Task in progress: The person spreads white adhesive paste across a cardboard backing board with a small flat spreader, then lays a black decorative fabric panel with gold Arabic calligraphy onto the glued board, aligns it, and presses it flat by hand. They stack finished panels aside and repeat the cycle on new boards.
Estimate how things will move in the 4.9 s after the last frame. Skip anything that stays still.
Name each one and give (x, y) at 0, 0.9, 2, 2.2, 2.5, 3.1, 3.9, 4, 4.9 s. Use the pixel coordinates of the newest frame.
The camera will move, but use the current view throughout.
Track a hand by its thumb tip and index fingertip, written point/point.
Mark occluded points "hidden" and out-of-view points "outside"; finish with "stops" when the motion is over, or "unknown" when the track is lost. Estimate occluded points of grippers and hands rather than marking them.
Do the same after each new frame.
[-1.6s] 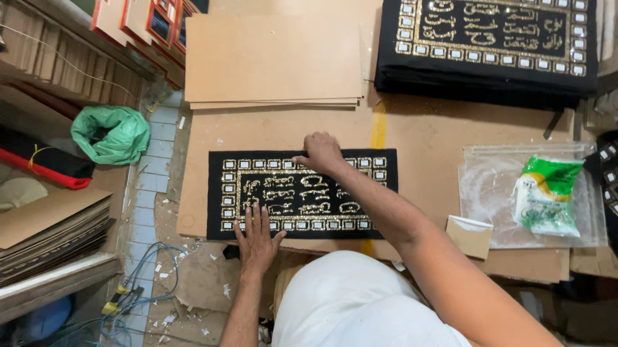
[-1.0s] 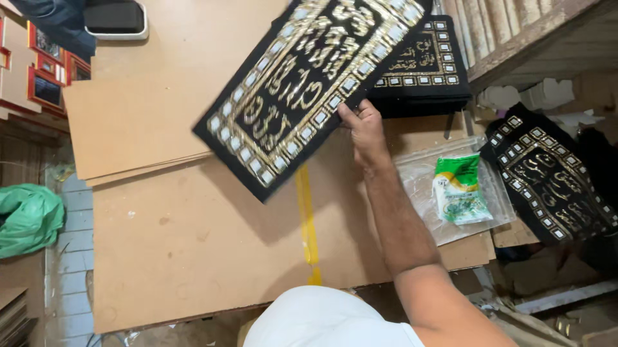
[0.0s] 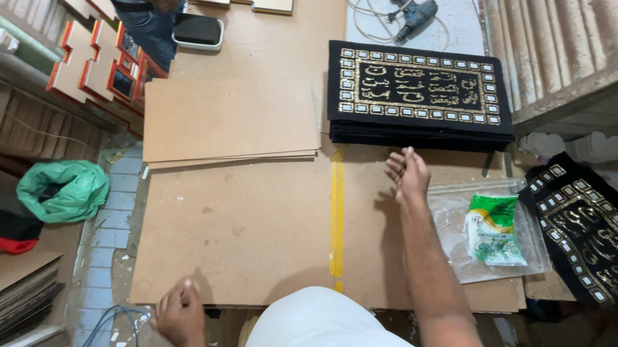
small flat spreader: hidden (437, 282) hidden hidden hidden hidden (470, 252) (462, 252) (478, 277)
left hand: (187, 280)/(181, 282) (244, 164)/(247, 154) (532, 239)/(520, 217) (548, 247)/(508, 232) (545, 254)/(497, 230) (543, 255)/(500, 219) (341, 181)/(330, 158) (312, 178)/(295, 153) (235, 192)/(239, 184)
right hand: (412, 147)/(403, 148) (419, 299)/(458, 312) (502, 232)/(499, 228) (494, 230)/(498, 222) (491, 244)/(493, 240) (480, 265)/(484, 267) (469, 260)/(469, 257) (468, 260)/(469, 257) (476, 287)/(480, 276)

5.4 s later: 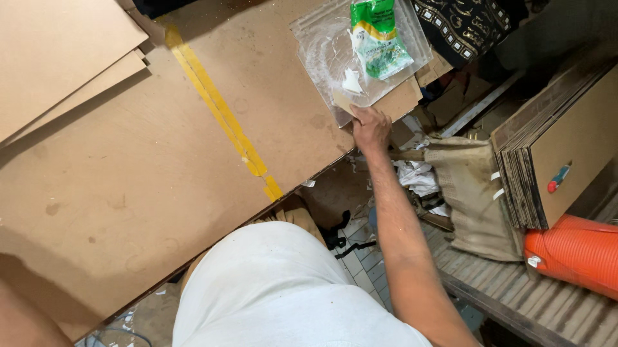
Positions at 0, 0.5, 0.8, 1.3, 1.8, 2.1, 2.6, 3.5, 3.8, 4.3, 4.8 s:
small flat spreader: (345, 103) (344, 139) (338, 141) (285, 192) (195, 255) (212, 239) (180, 303) (257, 233) (229, 240) (204, 275) (180, 251)
brown cardboard backing board: (53, 50) (12, 97) (130, 177) (193, 174) (211, 163) (220, 165) (222, 161) (132, 149) (140, 150) (139, 148) (143, 145)
left hand: (24, 186)/(18, 174) outside (27, 293)/(25, 283) (130, 295)/(112, 292) (121, 264)/(98, 236) (125, 266)/(99, 239) (122, 257)/(104, 233) (139, 274)/(139, 275) (132, 269)/(120, 263) (131, 262)/(106, 232) (123, 261)/(104, 233)
right hand: (353, 115)/(350, 101) (353, 146)/(346, 139) (347, 150)/(341, 144) (295, 211)/(289, 200) (214, 257)/(194, 255) (231, 250)/(223, 241) (194, 313)/(189, 305) (267, 249)/(261, 236) (240, 251)/(239, 242) (225, 284)/(215, 276) (192, 262)/(193, 255)

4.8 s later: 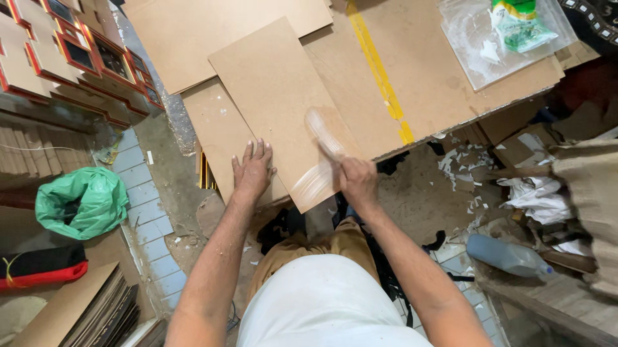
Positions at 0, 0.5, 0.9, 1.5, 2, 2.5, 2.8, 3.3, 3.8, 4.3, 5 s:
small flat spreader: (330, 154) (354, 181) (439, 157) (438, 101) (441, 114) (339, 173) (313, 196) (341, 143) (317, 199) (337, 195) (363, 194)
brown cardboard backing board: (288, 111) (290, 116) (365, 151) (350, 134) (355, 136) (356, 135) (353, 133) (354, 135) (356, 136) (354, 134) (340, 136)
left hand: (276, 170)/(270, 142) (274, 168)/(268, 142) (319, 170)/(309, 152) (291, 179)/(276, 162) (290, 185)/(274, 143) (294, 184)/(275, 142) (295, 184)/(276, 142) (294, 184)/(278, 142) (295, 184)/(278, 143) (295, 185)/(277, 151) (308, 180)/(303, 150)
right hand: (338, 165)/(338, 162) (364, 189)/(358, 185) (448, 164)/(441, 160) (453, 114)/(447, 100) (448, 128)/(448, 119) (354, 189)/(348, 182) (330, 207)/(327, 205) (343, 146)/(349, 159) (336, 208)/(330, 203) (351, 204)/(343, 200) (372, 205)/(363, 193)

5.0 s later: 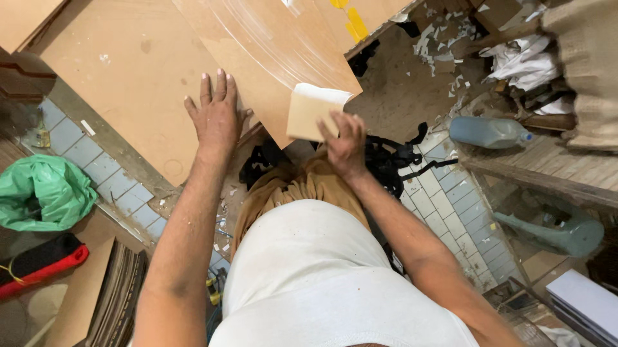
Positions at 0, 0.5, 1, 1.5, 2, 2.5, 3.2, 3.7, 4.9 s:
small flat spreader: (315, 115) (310, 110) (278, 121) (403, 75) outside (339, 40) outside outside outside
brown cardboard backing board: (270, 43) (268, 37) (261, 32) (296, 47) (284, 38) (285, 39) (280, 44) (259, 35) (244, 22)
left hand: (249, 113)/(228, 76) (251, 116)/(231, 79) (239, 104)/(230, 79) (300, 124)/(291, 97) (262, 122)/(213, 101) (264, 126)/(222, 108) (266, 126)/(226, 108) (252, 44)/(229, 38) (353, 17)/(351, 37)
right hand: (329, 125)/(314, 114) (325, 131)/(319, 126) (293, 135)/(289, 131) (412, 84)/(405, 80) outside (365, 39)/(361, 36) (415, 2)/(407, 8) outside outside

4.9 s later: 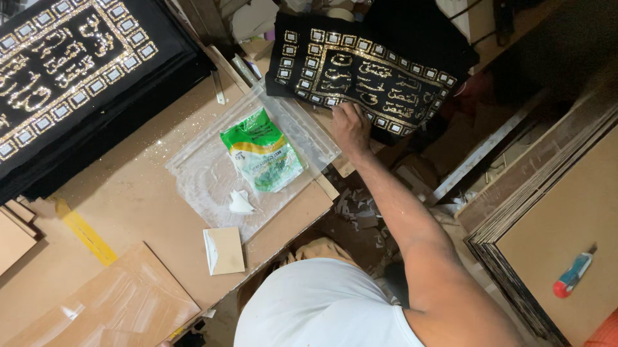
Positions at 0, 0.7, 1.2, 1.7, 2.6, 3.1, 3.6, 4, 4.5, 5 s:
black calligraphy fabric panel: (372, 79) (378, 91) (375, 109) (334, 205) outside outside outside outside outside outside
left hand: (171, 320)/(171, 333) (204, 247)/(201, 250) (275, 163)/(284, 154) (339, 163)/(331, 165) outside outside outside outside outside outside
right hand: (332, 109)/(333, 108) (343, 109)/(358, 116) (350, 159)/(364, 165) (340, 247)/(345, 227) (261, 272)/(247, 268) (152, 283)/(157, 279) (131, 257)/(136, 252) (122, 258)/(126, 252) (112, 264)/(116, 257) (122, 257)/(127, 252)

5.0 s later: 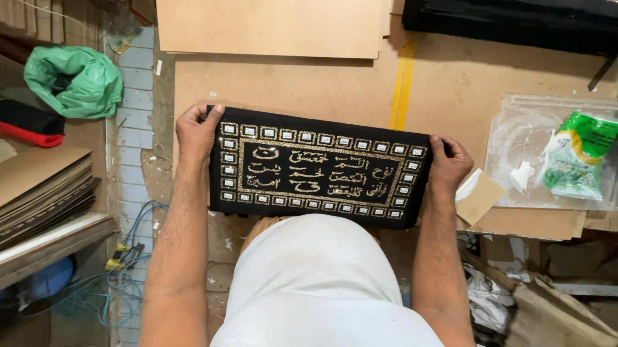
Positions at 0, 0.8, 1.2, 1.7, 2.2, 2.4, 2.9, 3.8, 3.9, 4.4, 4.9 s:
black calligraphy fabric panel: (317, 169) (311, 174) (308, 159) (309, 161) (319, 161) (318, 156) (310, 156) (309, 157) (309, 156) (306, 155) (299, 159)
left hand: (221, 106)/(220, 110) (225, 160)/(221, 154) (210, 141)/(202, 137) (210, 139)/(204, 137) (189, 129)/(208, 128) (189, 130)/(207, 127) (244, 149)/(221, 130) (307, 164)/(289, 125) (282, 158)/(257, 122) (291, 152)/(270, 116) (262, 157)/(232, 127)
right hand: (434, 137)/(438, 136) (421, 180)/(423, 179) (439, 166)/(434, 159) (437, 161)/(421, 161) (438, 149)/(420, 145) (439, 149)/(421, 146) (387, 159)/(408, 144) (339, 159)/(356, 133) (339, 159)/(357, 133) (311, 167)/(325, 126) (361, 144)/(390, 116)

